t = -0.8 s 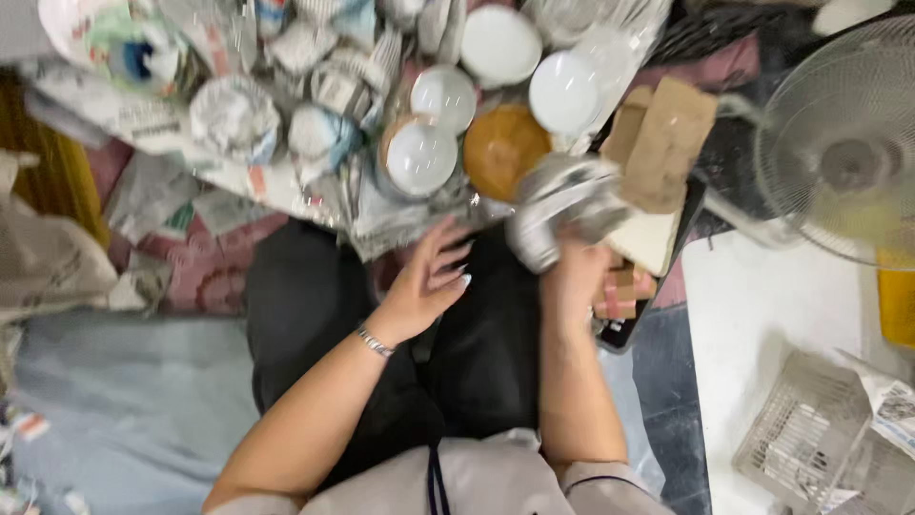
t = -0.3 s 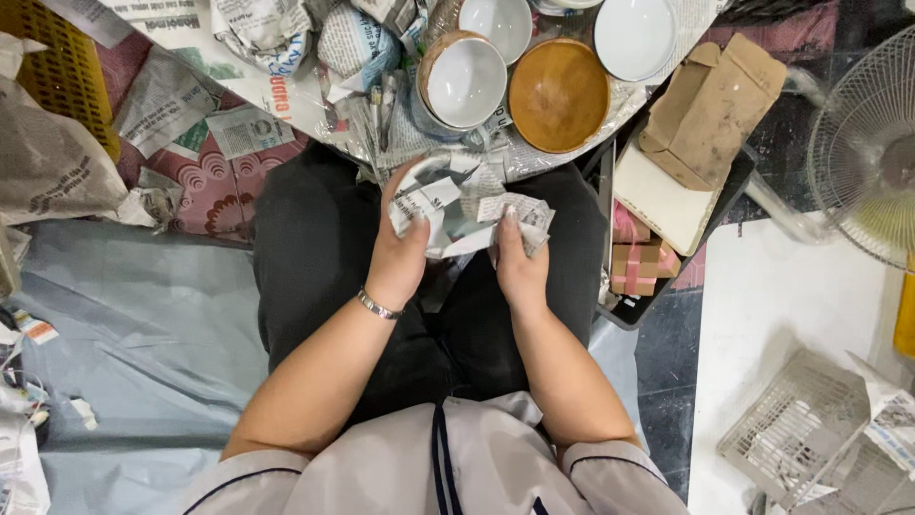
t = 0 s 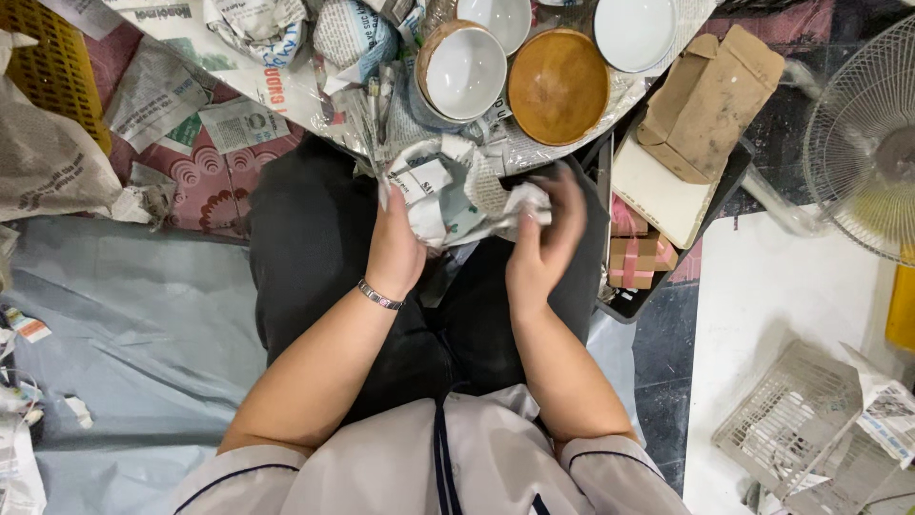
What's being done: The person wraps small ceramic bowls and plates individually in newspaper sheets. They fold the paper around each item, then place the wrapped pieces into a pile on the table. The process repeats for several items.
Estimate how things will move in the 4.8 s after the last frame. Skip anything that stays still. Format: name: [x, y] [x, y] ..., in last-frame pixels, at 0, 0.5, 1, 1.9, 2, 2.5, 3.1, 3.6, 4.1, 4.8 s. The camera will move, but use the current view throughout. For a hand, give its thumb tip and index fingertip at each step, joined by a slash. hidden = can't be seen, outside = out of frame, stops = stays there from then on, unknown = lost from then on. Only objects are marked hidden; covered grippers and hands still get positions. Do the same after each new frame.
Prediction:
small light-blue floral bowl: [449, 203] [471, 219] [461, 223] [730, 71] [730, 40] outside hidden hidden hidden hidden
newspaper sheet with blue headline: [460, 197] [474, 214] [466, 212] [485, 252] [493, 263] [487, 255] [554, 334] [543, 332] [540, 336] [540, 321]
left hand: [394, 185]/[415, 156] [441, 209]/[448, 174] [410, 196]/[447, 175] [429, 204]/[446, 229] [438, 208]/[458, 229] [435, 195]/[457, 220] [534, 260]/[527, 218] [527, 301]/[531, 263] [511, 266]/[506, 257] [516, 301]/[536, 297]
right hand: [533, 211]/[560, 188] [527, 199]/[540, 180] [487, 243]/[518, 225] [721, 101]/[728, 93] [723, 67]/[725, 68] [738, 15]/[719, 46] [601, 297]/[602, 276] [574, 298]/[581, 268] [573, 306]/[589, 278] [599, 296]/[598, 308]

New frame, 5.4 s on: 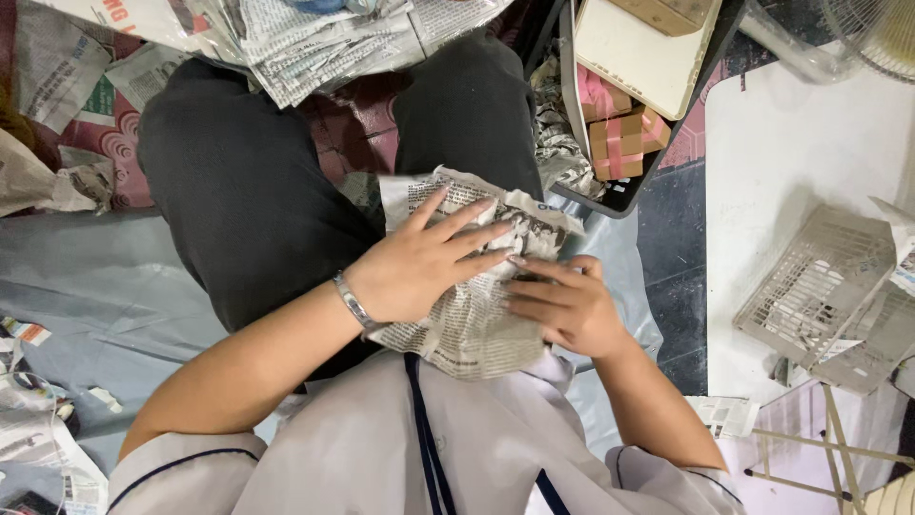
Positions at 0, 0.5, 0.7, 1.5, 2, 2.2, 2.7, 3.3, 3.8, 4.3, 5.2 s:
newspaper sheet with blue headline: [472, 272] [482, 246] [482, 231] [486, 220] [484, 218] [482, 221] [487, 223] [489, 244] [479, 217] [475, 208] [237, 0]
left hand: [442, 280]/[505, 256] [411, 332]/[447, 279] [425, 268]/[428, 260] [418, 220]/[416, 212] [422, 235]/[398, 218] [433, 247]/[433, 212] [466, 279]/[503, 231] [442, 300]/[491, 274] [446, 247]/[452, 230] [445, 217]/[416, 211] [200, 58]/[192, 21]
right hand: [525, 329]/[509, 307] [546, 278]/[545, 245] [552, 249]/[549, 239] [558, 210]/[553, 204] [555, 198]/[573, 174] [554, 198]/[555, 186] [537, 299]/[529, 306] [535, 270]/[531, 266] [524, 234]/[525, 231] [509, 194]/[542, 184] [343, 15]/outside

